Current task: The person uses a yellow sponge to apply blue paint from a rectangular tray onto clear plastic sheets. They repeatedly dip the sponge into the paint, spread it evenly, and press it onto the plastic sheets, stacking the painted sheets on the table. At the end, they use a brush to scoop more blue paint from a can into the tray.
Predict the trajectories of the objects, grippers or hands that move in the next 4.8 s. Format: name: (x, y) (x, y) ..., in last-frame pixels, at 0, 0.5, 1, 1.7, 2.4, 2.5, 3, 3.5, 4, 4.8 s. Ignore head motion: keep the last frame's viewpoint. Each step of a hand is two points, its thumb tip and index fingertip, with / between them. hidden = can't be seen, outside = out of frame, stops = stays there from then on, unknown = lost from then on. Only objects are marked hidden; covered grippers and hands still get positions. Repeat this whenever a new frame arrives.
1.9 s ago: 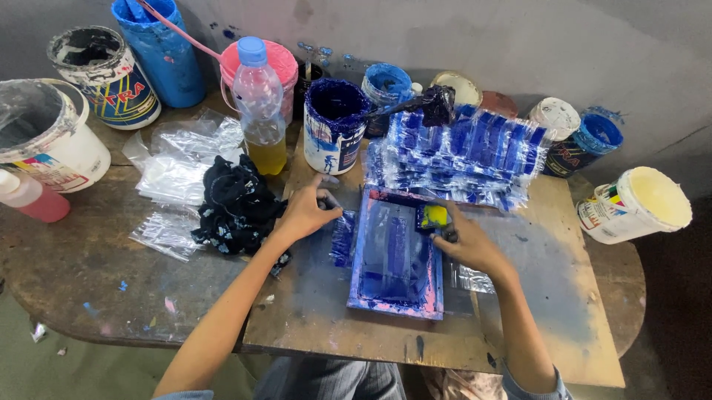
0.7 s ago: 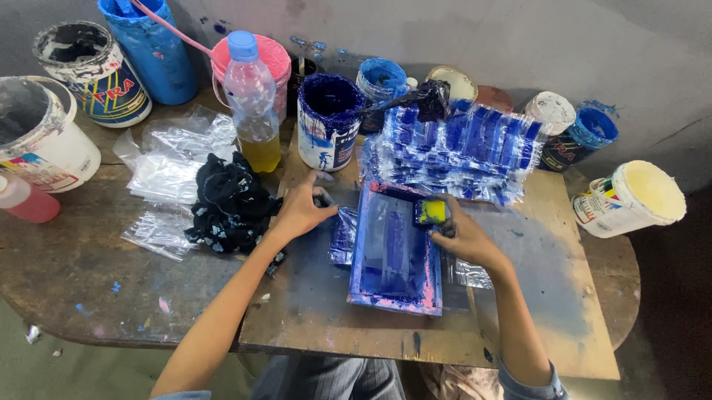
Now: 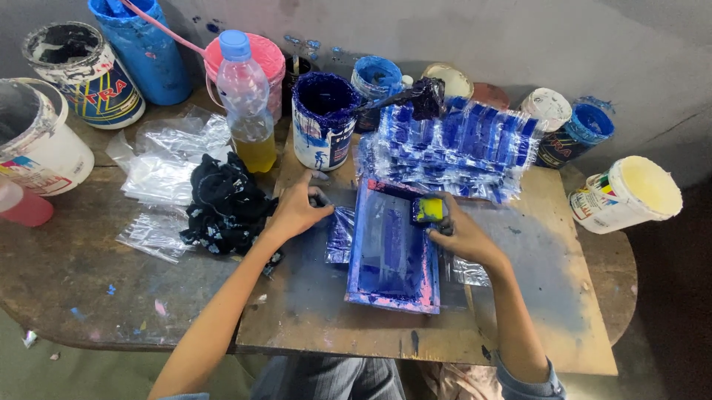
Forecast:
blue-stained rectangular screen frame (tray): (394, 247) (394, 246) (394, 246) (394, 246) (395, 245) (395, 246) (397, 247) (450, 233) (475, 227) (424, 242)
yellow sponge squeegee: (429, 210) (430, 210) (429, 210) (430, 210) (430, 209) (430, 210) (430, 210) (482, 193) (503, 189) (455, 200)
clear plastic sheet with blue stripes: (340, 236) (340, 235) (342, 236) (342, 237) (341, 236) (342, 236) (341, 236) (359, 240) (373, 240) (358, 238)
left hand: (335, 206)/(321, 175) (335, 205)/(322, 177) (340, 205)/(314, 172) (337, 205)/(312, 172) (336, 205)/(310, 172) (336, 205)/(310, 172) (338, 205)/(315, 174) (318, 207)/(317, 203) (362, 232)/(361, 222) (349, 220)/(364, 202)
right hand: (431, 233)/(433, 198) (432, 233)/(434, 197) (431, 233)/(434, 198) (432, 232)/(433, 197) (434, 234)/(435, 198) (433, 232)/(435, 198) (432, 233)/(432, 195) (484, 218)/(486, 178) (506, 212)/(511, 172) (454, 220)/(456, 182)

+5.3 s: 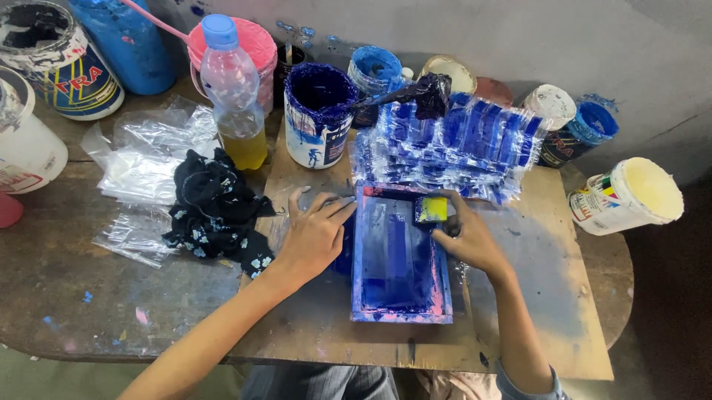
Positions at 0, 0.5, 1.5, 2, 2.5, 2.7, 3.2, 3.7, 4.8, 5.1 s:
yellow sponge squeegee: (433, 210) (429, 211) (427, 212) (426, 210) (428, 199) (417, 200) (408, 199) (407, 200) (397, 225) (395, 241)
left hand: (338, 220)/(354, 207) (337, 221)/(352, 208) (342, 218)/(351, 206) (352, 221)/(358, 205) stops
right hand: (435, 234)/(435, 193) (430, 235)/(431, 194) (426, 223)/(438, 193) (427, 211)/(442, 184) (437, 197)/(449, 184) (429, 201)/(433, 193) (421, 201)/(419, 199) (417, 201)/(416, 196) (417, 233)/(407, 223) (417, 251)/(404, 241)

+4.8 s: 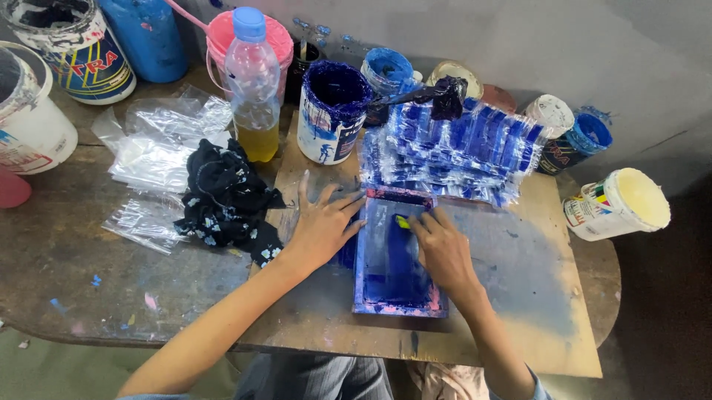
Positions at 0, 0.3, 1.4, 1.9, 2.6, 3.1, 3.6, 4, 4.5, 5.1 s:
yellow sponge squeegee: (402, 222) (400, 238) (398, 288) (393, 203) (378, 225) (397, 274) (413, 212) (395, 215) (394, 271) (441, 205)
left hand: (363, 219)/(362, 201) (363, 220)/(361, 202) (362, 225)/(363, 198) (363, 220)/(364, 201) (362, 220)/(362, 200) (361, 219)/(362, 201) (362, 218)/(363, 201) (362, 219)/(363, 201) (363, 224)/(364, 198) (344, 191)/(340, 185)
right hand: (421, 231)/(412, 221) (421, 248)/(409, 239) (418, 305)/(404, 280) (408, 209)/(402, 202) (394, 227)/(383, 223) (415, 282)/(405, 280) (425, 217)/(418, 215) (411, 222)/(401, 217) (406, 291)/(399, 268) (450, 203)/(451, 183)

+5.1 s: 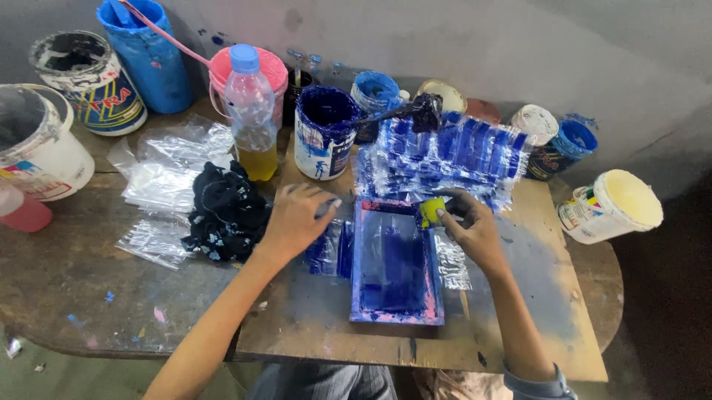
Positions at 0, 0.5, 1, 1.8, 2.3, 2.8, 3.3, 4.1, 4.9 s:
left hand: (337, 204)/(335, 199) (328, 211)/(327, 208) (337, 206)/(330, 200) (324, 213)/(308, 179) (320, 214)/(307, 179) (317, 216)/(310, 179) (322, 217)/(310, 181) (321, 219)/(306, 182) (319, 219)/(304, 181)
right hand: (438, 211)/(439, 192) (429, 222)/(433, 208) (427, 222)/(430, 209) (427, 230)/(437, 197) (429, 240)/(428, 207) (427, 246)/(429, 211) (427, 247)/(434, 207) (433, 247)/(433, 212) (434, 246)/(433, 211)

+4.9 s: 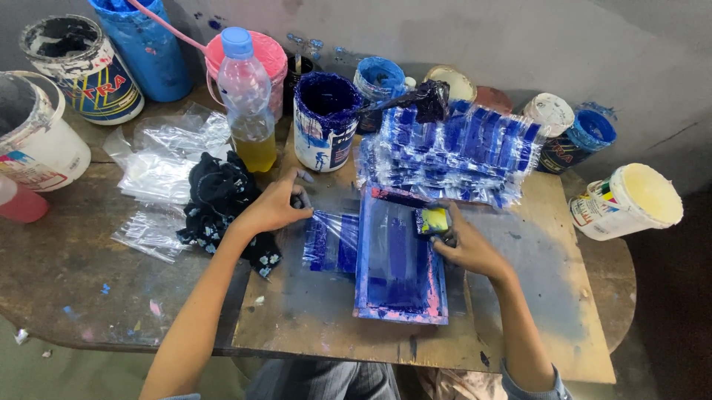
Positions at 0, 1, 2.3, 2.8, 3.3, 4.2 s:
blue-stained rectangular screen frame (tray): (402, 256) (401, 255) (405, 256) (451, 237) (433, 242) (403, 260)
yellow sponge squeegee: (433, 221) (434, 221) (436, 222) (475, 204) (470, 207) (433, 222)
left hand: (319, 214)/(304, 173) (319, 213)/(302, 173) (314, 211)/(321, 194) (309, 215)/(308, 208) (296, 203)/(301, 204) (296, 206)/(304, 202)
right hand: (438, 242)/(439, 206) (441, 242)/(441, 205) (439, 242)/(438, 206) (474, 226)/(478, 190) (468, 227)/(470, 191) (436, 241)/(434, 206)

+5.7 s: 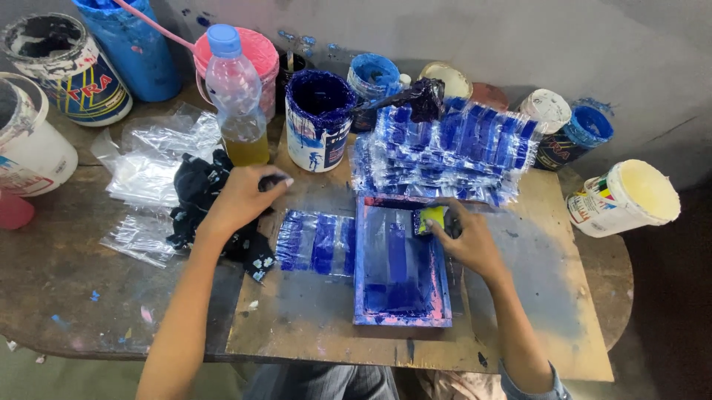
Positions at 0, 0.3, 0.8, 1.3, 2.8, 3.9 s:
yellow sponge squeegee: (432, 220) (427, 215) (418, 206) (411, 215) (403, 293) (401, 264)
left hand: (293, 180)/(291, 178) (328, 201)/(327, 184) (368, 262)/(372, 216) (371, 268)/(371, 213) (366, 272)/(367, 210) (372, 272)/(367, 216)
right hand: (428, 226)/(431, 207) (432, 215)/(434, 201) (426, 210)/(423, 204) (422, 217)/(416, 216) (415, 297)/(405, 287) (415, 266)/(410, 269)

